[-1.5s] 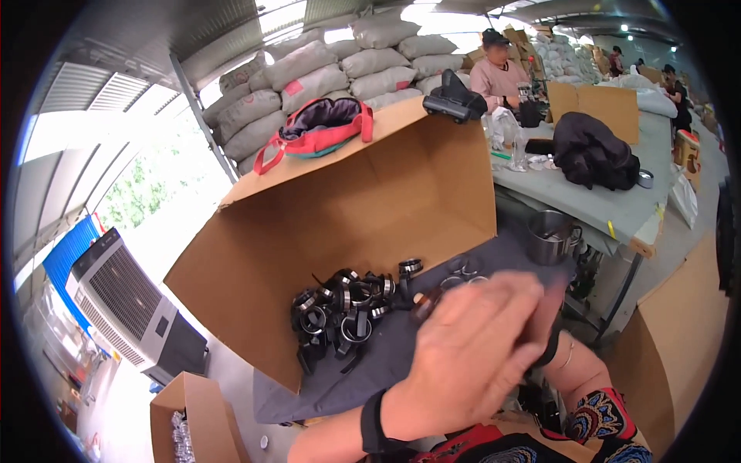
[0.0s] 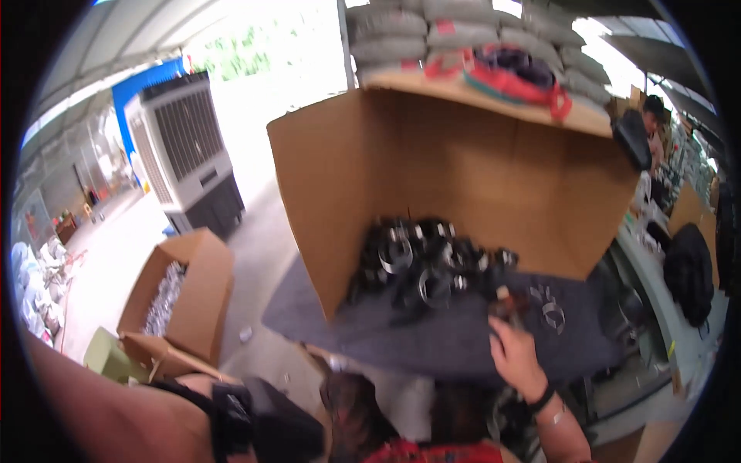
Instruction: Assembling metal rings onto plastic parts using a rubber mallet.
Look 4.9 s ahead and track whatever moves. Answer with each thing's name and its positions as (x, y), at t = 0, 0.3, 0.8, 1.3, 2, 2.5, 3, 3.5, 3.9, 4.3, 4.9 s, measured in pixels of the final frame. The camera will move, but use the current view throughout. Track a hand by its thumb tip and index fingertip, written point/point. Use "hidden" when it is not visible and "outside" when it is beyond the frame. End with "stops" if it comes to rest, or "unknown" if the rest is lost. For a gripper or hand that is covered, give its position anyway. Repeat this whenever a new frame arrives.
amber-headed mallet: (507, 313) (518, 318) (517, 322) (521, 322) (475, 319) (466, 360) (468, 362) (487, 345) (444, 352) (435, 340) (484, 318)
black plastic handle with metal ring: hidden hidden (381, 237) (409, 325) (426, 351) (422, 354) (417, 352) (427, 347) (423, 354) (426, 352) (430, 351)
left hand: (298, 262)/(190, 71) (390, 231)/(379, 185) (387, 242)/(374, 245) (402, 349)/(395, 352) (414, 372)/(416, 385) (414, 374)/(415, 385) (406, 374)/(408, 385) (414, 373)/(417, 381) (414, 374)/(416, 383) (414, 376)/(417, 386) (409, 372)/(410, 381)
right hand: (492, 340)/(492, 320) (519, 345)/(531, 325) (520, 349)/(530, 339) (520, 344)/(521, 338) (483, 350)/(484, 311) (472, 382)/(475, 346) (469, 385)/(475, 348) (487, 375)/(494, 338) (450, 381)/(443, 345) (446, 362)/(440, 325) (488, 348)/(493, 309)

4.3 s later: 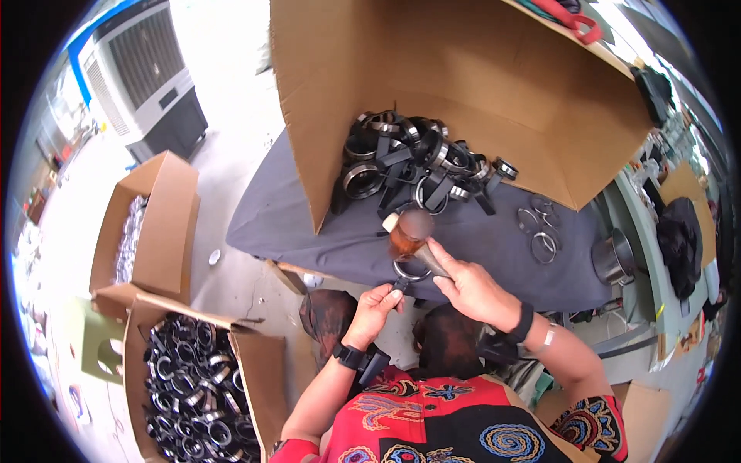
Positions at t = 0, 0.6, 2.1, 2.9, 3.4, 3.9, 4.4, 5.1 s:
amber-headed mallet: (428, 255) (484, 234) (472, 257) (515, 241) (528, 233) stops
black plastic handle with metal ring: (411, 267) (415, 267) (432, 270) hidden hidden hidden hidden hidden
black plastic handle with metal ring: (502, 172) (502, 172) (502, 172) (502, 172) (502, 172) (502, 172) (501, 176) (521, 175)
left hand: (399, 295)/(401, 307) (393, 290)/(394, 302) (416, 296)/(418, 308) (278, 291)/(278, 277) (429, 211)/(431, 158) (430, 201)/(439, 166) (491, 187)/(487, 176) (506, 200)/(496, 201)
right hand: (440, 281)/(434, 236) (487, 269)/(494, 224) (477, 282)/(477, 242) (513, 257)/(516, 233) (527, 247)/(530, 228) stops

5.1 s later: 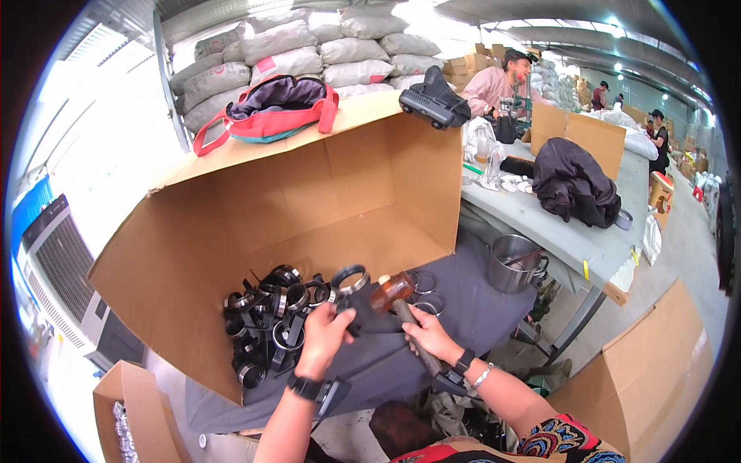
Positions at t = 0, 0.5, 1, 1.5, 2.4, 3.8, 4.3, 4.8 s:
black plastic handle with metal ring: (348, 284) (297, 406) (300, 404) (300, 403) (298, 402) hidden (303, 403) (298, 399)
left hand: (351, 311)/(345, 316) (307, 430)/(306, 436) (307, 426)/(315, 432) stops

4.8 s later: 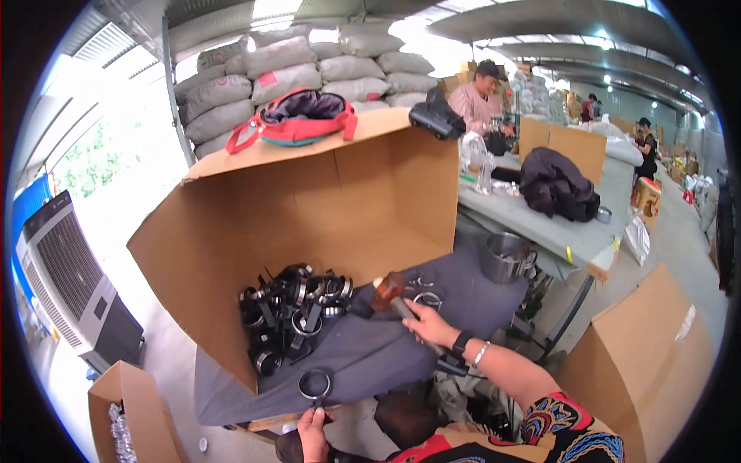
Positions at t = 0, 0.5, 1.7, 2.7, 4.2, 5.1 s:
amber-headed mallet: (402, 309) (406, 309) (330, 338) (309, 391) (354, 366) (386, 339)
black plastic handle with metal ring: (315, 387) (318, 387) (325, 385) (330, 384) (308, 394) hidden
left hand: (320, 411)/(326, 413) (321, 410)/(327, 414) (331, 410)/(338, 417) (333, 408)/(341, 414) (315, 416)/(325, 421) (262, 374)/(251, 368)
right hand: (405, 322)/(403, 299) (408, 323)/(406, 300) (356, 361)/(337, 330) (347, 401)/(312, 385) (371, 378)/(356, 349) (389, 357)/(385, 326)

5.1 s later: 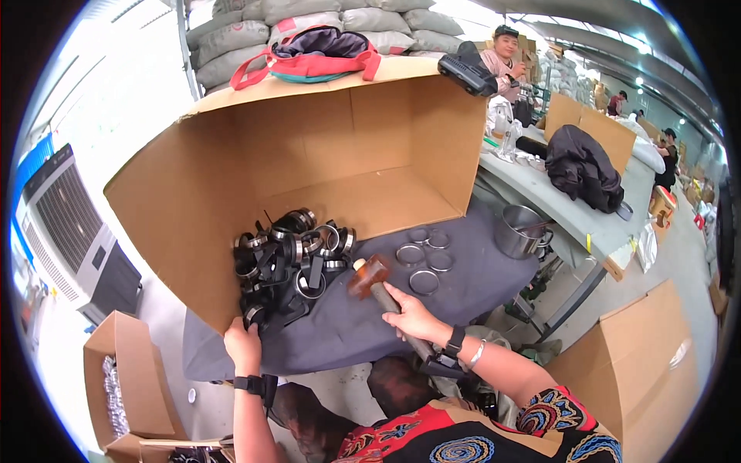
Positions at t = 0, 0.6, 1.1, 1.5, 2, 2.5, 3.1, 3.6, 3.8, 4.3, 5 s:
amber-headed mallet: (386, 299) (388, 284) (399, 295) (399, 295) (395, 289) (376, 270) (313, 327) (326, 292) (344, 319) stops
black plastic handle with metal ring: (254, 316) (235, 335) (327, 365) (328, 336) (312, 353) (315, 338) (316, 344) (315, 340) (314, 343) (316, 346) (313, 349)
left hand: (251, 325)/(240, 318) (223, 327)/(227, 324) (312, 351)/(323, 350) (343, 372)/(347, 369) (311, 377)/(323, 386) (323, 361)/(332, 371) (322, 366)/(331, 376) (320, 364)/(329, 374) (312, 371)/(318, 380) (303, 368)/(318, 381) (303, 369)/(318, 381)
right hand: (386, 318)/(385, 284) (396, 303)/(401, 273) (328, 356)/(323, 349) (338, 327)/(335, 328) (410, 308)/(415, 297) (390, 297)/(388, 279) (348, 333)/(318, 312) (358, 312)/(335, 277) (366, 342)/(348, 310) stops

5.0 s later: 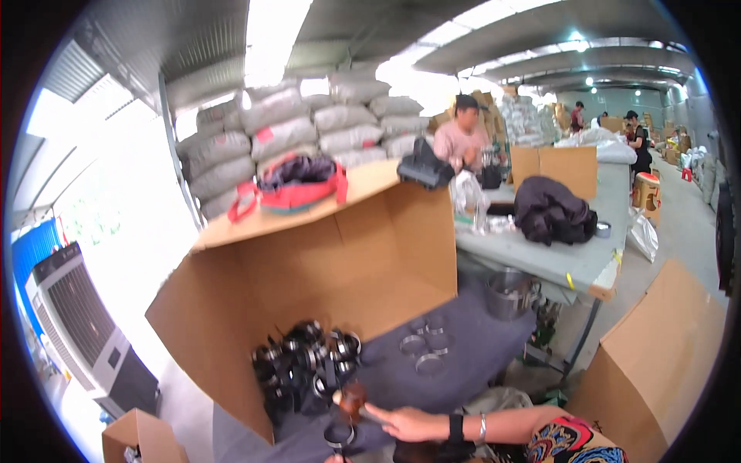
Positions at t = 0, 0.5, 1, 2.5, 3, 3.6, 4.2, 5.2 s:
amber-headed mallet: (366, 411) (369, 409) (369, 392) (322, 405) (370, 417) (423, 352) (413, 365) (359, 395)
black plastic handle with metal ring: hidden hidden hidden hidden hidden hidden (308, 404) (360, 424)
left hand: (334, 455)/outside (345, 457)/(355, 459) (351, 452)/(360, 454) (350, 457)/(360, 462) outside outside (327, 421)/(320, 418) (364, 446)/(372, 452)
right hand: (385, 428)/(366, 404) (389, 426)/(372, 400) (395, 411)/(376, 382) (361, 415)/(327, 393) (392, 429)/(377, 403) (430, 369)/(431, 366) (421, 386)/(425, 383) (386, 408)/(362, 378)

